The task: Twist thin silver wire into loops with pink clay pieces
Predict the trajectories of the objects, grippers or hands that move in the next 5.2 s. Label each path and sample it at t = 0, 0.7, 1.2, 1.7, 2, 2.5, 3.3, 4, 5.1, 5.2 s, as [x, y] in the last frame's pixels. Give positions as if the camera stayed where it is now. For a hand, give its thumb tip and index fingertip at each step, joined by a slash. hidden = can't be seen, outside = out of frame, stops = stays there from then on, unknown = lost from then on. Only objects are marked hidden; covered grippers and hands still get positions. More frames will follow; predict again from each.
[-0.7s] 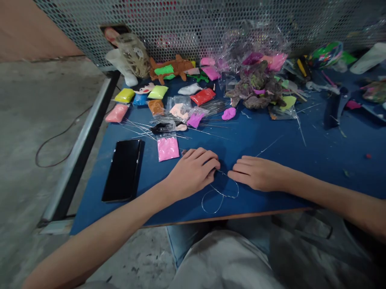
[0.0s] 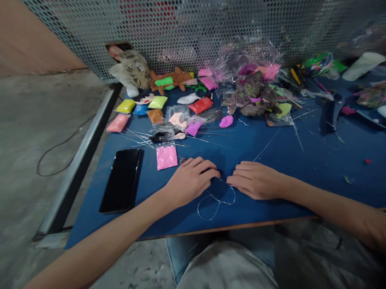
looped thin silver wire: [221, 195] [220, 190] [215, 178] [222, 192] [223, 196] [214, 183] [218, 176] [229, 175] [220, 170] [220, 171]
left hand: [211, 177]/[218, 176] [216, 176]/[220, 174] [204, 173]/[213, 159] [211, 162]/[221, 160] [211, 165]/[211, 159] [214, 155]/[214, 153] [193, 147]/[195, 144] [201, 148]/[199, 153] [210, 150]/[207, 156] [211, 152]/[207, 158]
right hand: [234, 185]/[229, 184] [244, 183]/[230, 182] [218, 170]/[216, 168] [222, 178]/[221, 180] [220, 180]/[217, 181] [219, 170]/[218, 174] [225, 163]/[221, 167] [226, 162]/[225, 166] [225, 154]/[228, 170] [225, 155]/[229, 171]

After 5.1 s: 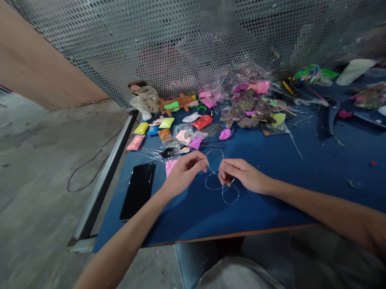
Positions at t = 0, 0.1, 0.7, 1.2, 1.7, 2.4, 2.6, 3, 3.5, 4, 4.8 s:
looped thin silver wire: [218, 179] [218, 179] [220, 187] [225, 190] [239, 203] [238, 201] [231, 169] [220, 167] [218, 168] [217, 170] [219, 188]
left hand: [209, 161]/[207, 167] [210, 163]/[207, 169] [214, 172]/[217, 161] [219, 180]/[212, 177] [221, 201]/[222, 184] [222, 195]/[221, 178] [218, 170]/[218, 162] [217, 166]/[218, 168] [211, 162]/[213, 164] [210, 164]/[213, 163] [217, 187]/[221, 180]
right hand: [221, 165]/[226, 179] [221, 165]/[226, 179] [220, 169]/[222, 183] [218, 183]/[223, 186] [229, 200]/[234, 199] [226, 195]/[229, 194] [225, 160]/[226, 161] [224, 160]/[221, 158] [226, 159]/[221, 158] [222, 166]/[219, 167] [224, 172]/[223, 175]

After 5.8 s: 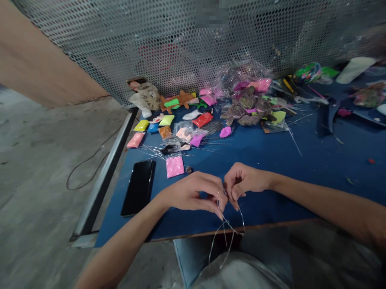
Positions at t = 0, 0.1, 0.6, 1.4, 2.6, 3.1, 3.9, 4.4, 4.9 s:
looped thin silver wire: [230, 220] [231, 222] [226, 213] [221, 175] [225, 174] [225, 172] [225, 168] [227, 169] [228, 160]
left hand: [224, 218]/[222, 215] [224, 215]/[223, 213] [223, 201]/[222, 199] [215, 177]/[219, 167] [217, 174]/[221, 167] [215, 173]/[221, 167] [218, 167]/[219, 168] [221, 165]/[223, 166] [220, 166]/[219, 159]
right hand: [231, 198]/[230, 200] [232, 198]/[232, 201] [231, 198]/[230, 199] [222, 168]/[223, 172] [224, 158]/[221, 163] [222, 166]/[218, 165] [221, 161]/[222, 163] [222, 164]/[221, 166] [226, 154]/[226, 157]

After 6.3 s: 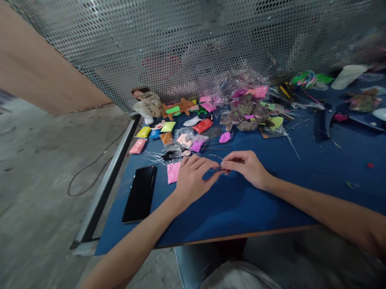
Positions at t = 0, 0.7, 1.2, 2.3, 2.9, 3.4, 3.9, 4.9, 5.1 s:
looped thin silver wire: [222, 167] [222, 169] [221, 166] [219, 183] [224, 187] [223, 189] [226, 188] [227, 184] [229, 182]
left hand: [220, 170]/[216, 169] [220, 169]/[218, 169] [220, 174]/[219, 173] [221, 167]/[219, 174] [219, 172]/[218, 174] [217, 170]/[215, 175] [215, 176]/[221, 176] [218, 168]/[215, 170] [217, 168]/[215, 170]
right hand: [223, 166]/[222, 167] [222, 165]/[222, 167] [223, 162]/[223, 162] [222, 176]/[219, 180] [220, 179]/[222, 180] [220, 181]/[221, 182] [221, 180]/[224, 181] [223, 172]/[223, 177] [223, 169]/[221, 170]

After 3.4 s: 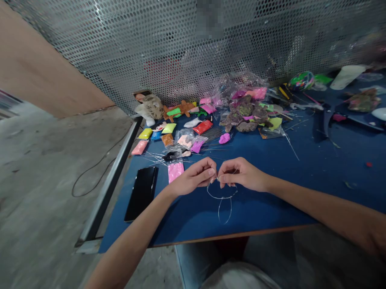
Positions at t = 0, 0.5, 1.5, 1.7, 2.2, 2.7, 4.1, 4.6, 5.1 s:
looped thin silver wire: [222, 189] [224, 187] [226, 183] [227, 182] [223, 185] [223, 182] [224, 177] stops
left hand: [215, 170]/[214, 175] [214, 176]/[220, 176] [216, 168]/[213, 170] [216, 168]/[213, 170] [218, 171]/[214, 177] [218, 169]/[215, 175] [217, 167]/[219, 167] [216, 167]/[218, 169] [217, 171]/[220, 171]
right hand: [219, 180]/[219, 182] [220, 179]/[222, 180] [221, 171]/[221, 177] [222, 169]/[220, 170] [219, 173]/[219, 177] [220, 172]/[219, 171] [222, 162]/[222, 168] [226, 158]/[222, 167] [225, 160]/[223, 166]

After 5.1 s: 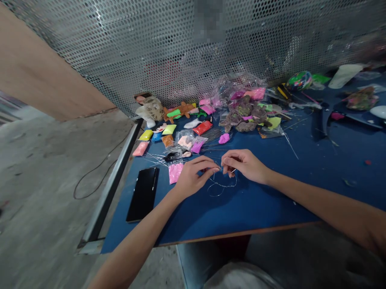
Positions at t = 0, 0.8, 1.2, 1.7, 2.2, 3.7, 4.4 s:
left hand: [217, 170]/[220, 170] [218, 169]/[217, 163] [216, 165]/[217, 172] [222, 174]/[217, 178] [215, 178]/[221, 173] [216, 172]/[216, 172] [223, 178]/[219, 173]
right hand: [224, 160]/[222, 165] [221, 166]/[221, 168] [221, 170]/[222, 172] [220, 172]/[223, 175] [222, 168]/[225, 172] [223, 168]/[223, 167] [221, 169]/[222, 173]

